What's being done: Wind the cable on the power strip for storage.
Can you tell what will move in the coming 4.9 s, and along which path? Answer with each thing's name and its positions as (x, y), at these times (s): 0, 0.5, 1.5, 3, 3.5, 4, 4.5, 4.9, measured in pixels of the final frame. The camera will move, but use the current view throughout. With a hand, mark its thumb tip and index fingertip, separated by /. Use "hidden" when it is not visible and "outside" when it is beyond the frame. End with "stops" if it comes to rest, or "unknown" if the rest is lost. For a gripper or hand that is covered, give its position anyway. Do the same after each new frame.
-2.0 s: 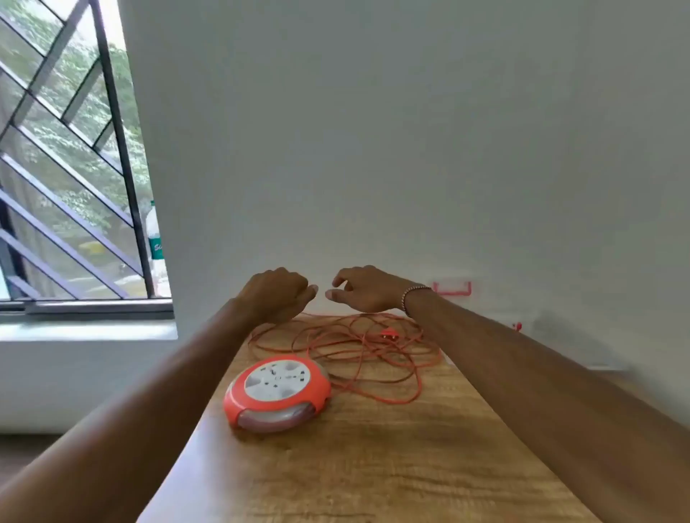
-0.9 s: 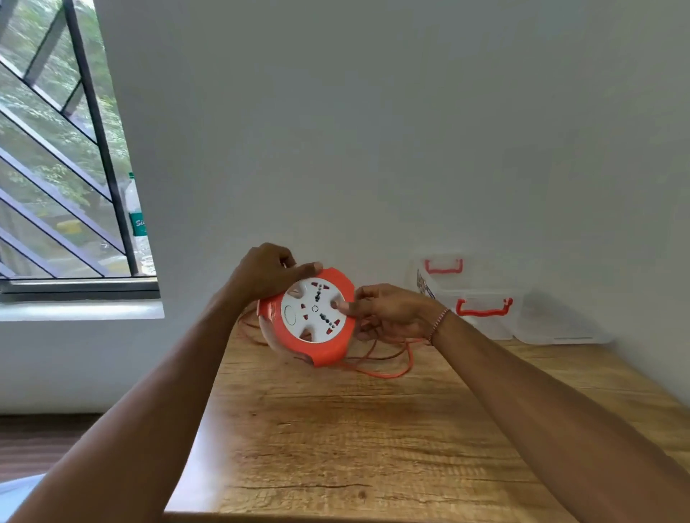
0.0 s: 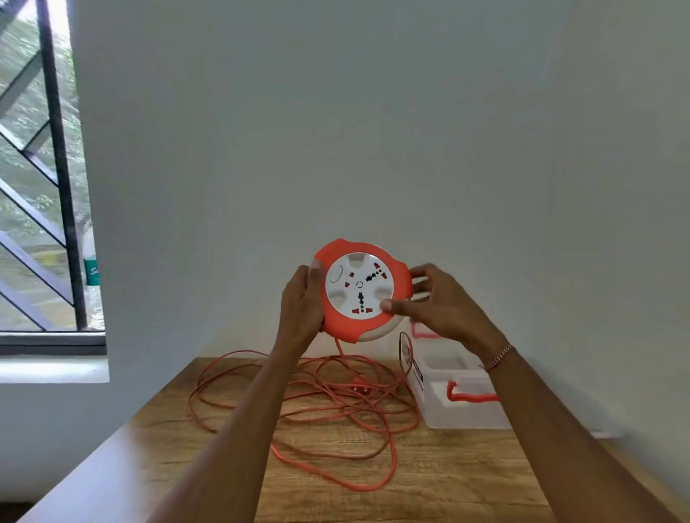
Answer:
orange and white round power strip reel with cable: (361, 289) (363, 287) (362, 287) (371, 279) (369, 278) (372, 280) (374, 274) (373, 282)
left hand: (317, 261)/(327, 281) (324, 256)/(335, 263) (319, 254)/(331, 263) (332, 255)/(334, 266) (333, 253)/(335, 266) (335, 256)/(336, 270) (331, 252)/(336, 263) (328, 249)/(336, 262)
right hand: (382, 303)/(401, 275) (376, 325)/(349, 289) (386, 318)/(354, 292) (369, 299)/(362, 258) (389, 298)/(368, 279) (376, 303)/(363, 262) (395, 250)/(418, 236) (396, 256)/(405, 246)

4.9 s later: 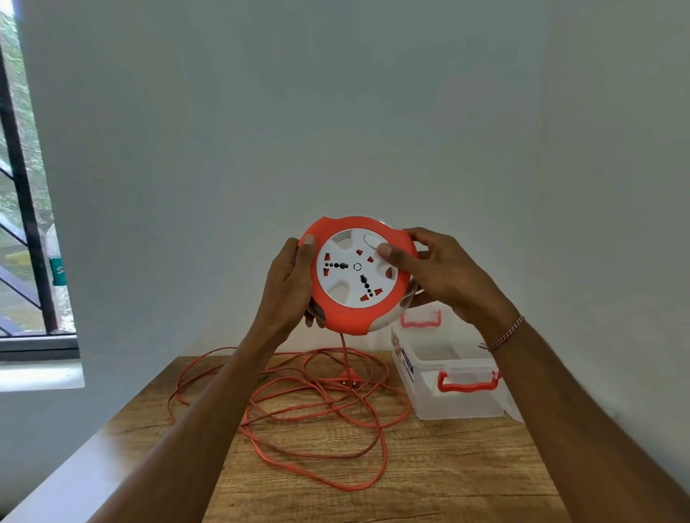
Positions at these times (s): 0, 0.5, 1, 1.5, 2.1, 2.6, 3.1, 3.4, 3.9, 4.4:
right hand: (381, 243)/(391, 233) (370, 279)/(350, 266) (361, 307)/(335, 262) (347, 276)/(353, 243) (355, 302)/(336, 259) (362, 282)/(352, 260) (354, 311)/(337, 266) (343, 295)/(348, 248) (363, 311)/(346, 288) (345, 295)/(348, 247)

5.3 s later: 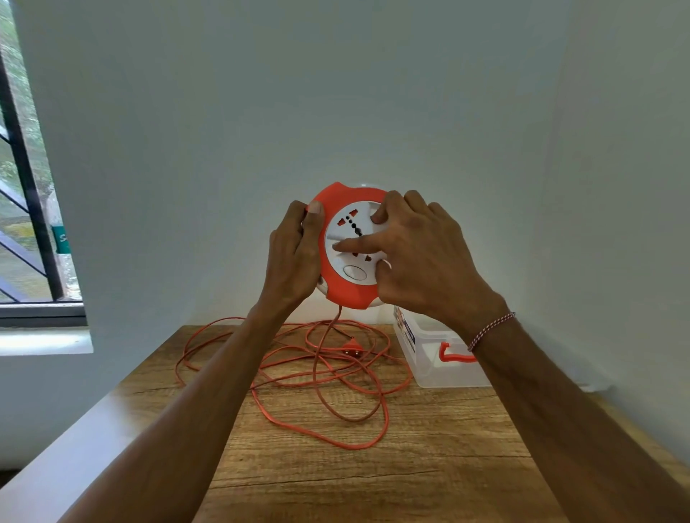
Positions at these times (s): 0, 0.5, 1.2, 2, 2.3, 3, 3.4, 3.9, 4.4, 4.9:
right hand: (360, 278)/(349, 235) (367, 251)/(362, 229) (365, 272)/(347, 233) (366, 279)/(341, 244) (362, 271)/(346, 227) (368, 274)/(348, 241) (367, 281)/(346, 233) (348, 246)/(362, 209) (371, 284)/(342, 244) (346, 247)/(364, 201)

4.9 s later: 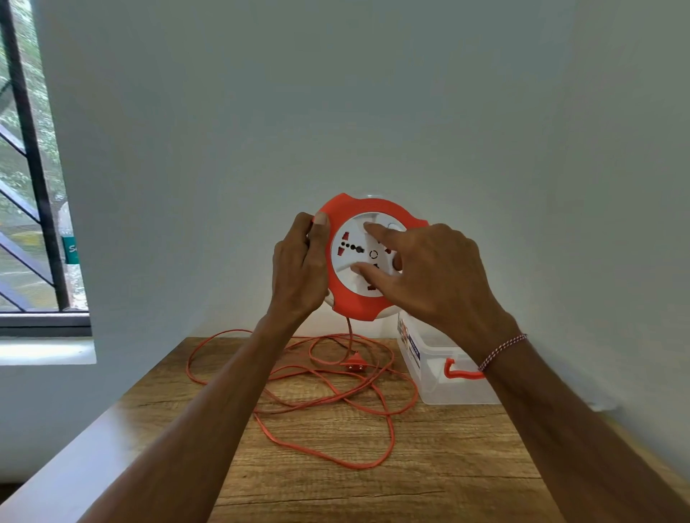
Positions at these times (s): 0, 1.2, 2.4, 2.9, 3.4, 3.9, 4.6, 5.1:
right hand: (354, 264)/(371, 219) (349, 267)/(373, 221) (349, 271)/(370, 226) (378, 299)/(355, 267) (367, 284)/(354, 238) (372, 264)/(370, 238) (373, 286)/(356, 242) (370, 251)/(383, 226)

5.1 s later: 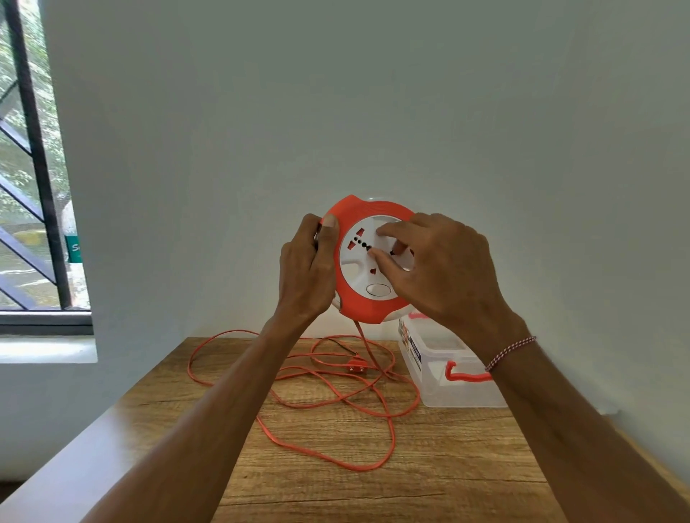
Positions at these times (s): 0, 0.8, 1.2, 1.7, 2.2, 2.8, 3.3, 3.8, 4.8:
right hand: (373, 254)/(386, 228) (361, 275)/(366, 222) (359, 259)/(378, 227) (371, 297)/(349, 253) (353, 264)/(381, 219) (375, 296)/(348, 252) (352, 266)/(379, 218) (380, 275)/(371, 249) (351, 264)/(379, 218)

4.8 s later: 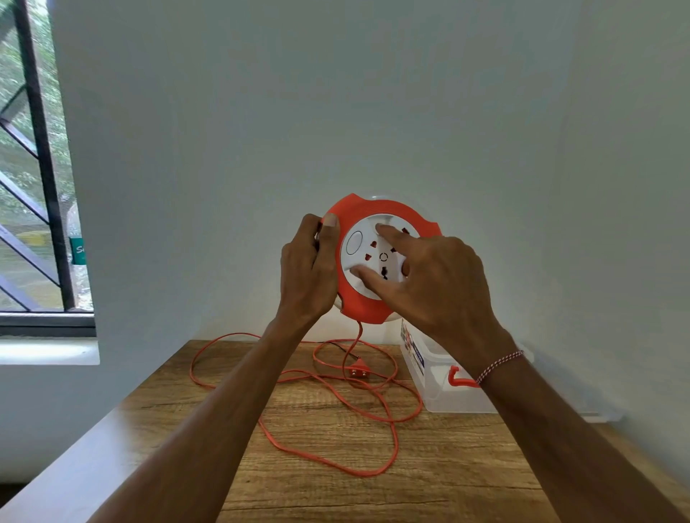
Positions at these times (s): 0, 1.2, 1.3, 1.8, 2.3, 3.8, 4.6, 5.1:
right hand: (356, 269)/(384, 222) (356, 265)/(385, 222) (360, 267)/(387, 225) (380, 298)/(356, 260) (361, 264)/(386, 221) (377, 260)/(384, 231) (365, 281)/(372, 229) (379, 272)/(378, 245)

